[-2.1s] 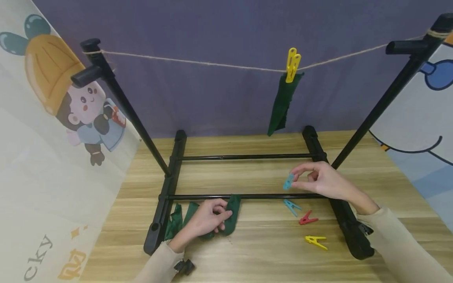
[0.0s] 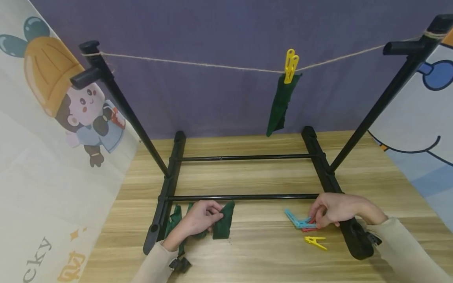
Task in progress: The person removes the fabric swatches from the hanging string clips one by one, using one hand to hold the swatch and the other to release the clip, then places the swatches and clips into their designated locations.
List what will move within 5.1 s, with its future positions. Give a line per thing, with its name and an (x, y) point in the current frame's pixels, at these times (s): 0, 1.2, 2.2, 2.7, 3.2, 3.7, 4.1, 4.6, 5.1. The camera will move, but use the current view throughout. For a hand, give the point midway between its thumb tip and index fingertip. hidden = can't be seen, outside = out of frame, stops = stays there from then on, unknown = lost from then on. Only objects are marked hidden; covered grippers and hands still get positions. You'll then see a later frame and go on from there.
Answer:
left hand: (225, 216) (224, 215) (226, 202) (229, 197) (235, 193) (242, 187) (246, 181) (249, 174) (254, 167)
right hand: (315, 223) (311, 209) (306, 196) (303, 186) (304, 173) (306, 157) (305, 148) (306, 133) (306, 124)

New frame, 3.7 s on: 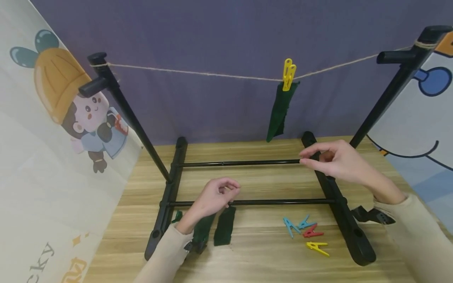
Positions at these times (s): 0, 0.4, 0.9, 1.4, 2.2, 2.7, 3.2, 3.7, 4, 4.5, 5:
left hand: (242, 191) (247, 186) (250, 179) (254, 171) (259, 154) (263, 141) (267, 131) (274, 120) (279, 117) (279, 116) (276, 116)
right hand: (306, 162) (305, 152) (304, 138) (304, 129) (306, 108) (309, 95) (311, 80) (312, 49) (304, 50) (296, 66) (302, 74)

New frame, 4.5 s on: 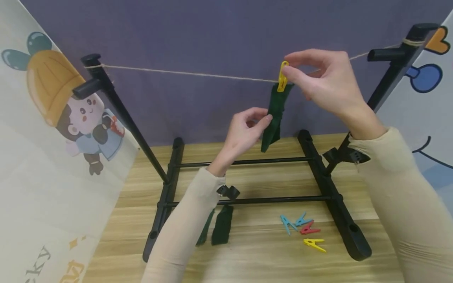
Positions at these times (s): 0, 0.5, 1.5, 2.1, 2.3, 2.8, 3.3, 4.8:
dark green fabric swatch: (275, 115) (271, 114) (270, 109) (263, 126) (263, 128) (260, 131) (256, 133) (254, 144)
yellow clothespin: (283, 76) (284, 78) (291, 71) (304, 61) (310, 61) (306, 79) (300, 94) (289, 132)
left hand: (273, 115) (270, 115) (269, 111) (266, 116) (264, 118) (260, 122) (258, 126) (254, 145)
right hand: (288, 65) (295, 73) (306, 60) (323, 50) (328, 51) (324, 71) (313, 90) (299, 129)

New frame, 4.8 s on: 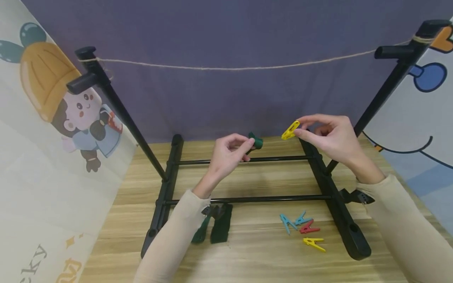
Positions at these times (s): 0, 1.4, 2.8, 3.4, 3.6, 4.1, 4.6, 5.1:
dark green fabric swatch: (256, 142) (251, 150) (242, 186) (242, 192) (241, 193) (239, 202) (241, 210) (245, 216)
yellow clothespin: (291, 130) (288, 154) (288, 173) (286, 180) (285, 183) (285, 187) (287, 191) (290, 203)
left hand: (255, 144) (249, 156) (246, 174) (244, 183) (242, 186) (241, 192) (244, 201) (247, 211)
right hand: (301, 128) (297, 153) (296, 172) (294, 179) (294, 181) (293, 185) (296, 190) (297, 200)

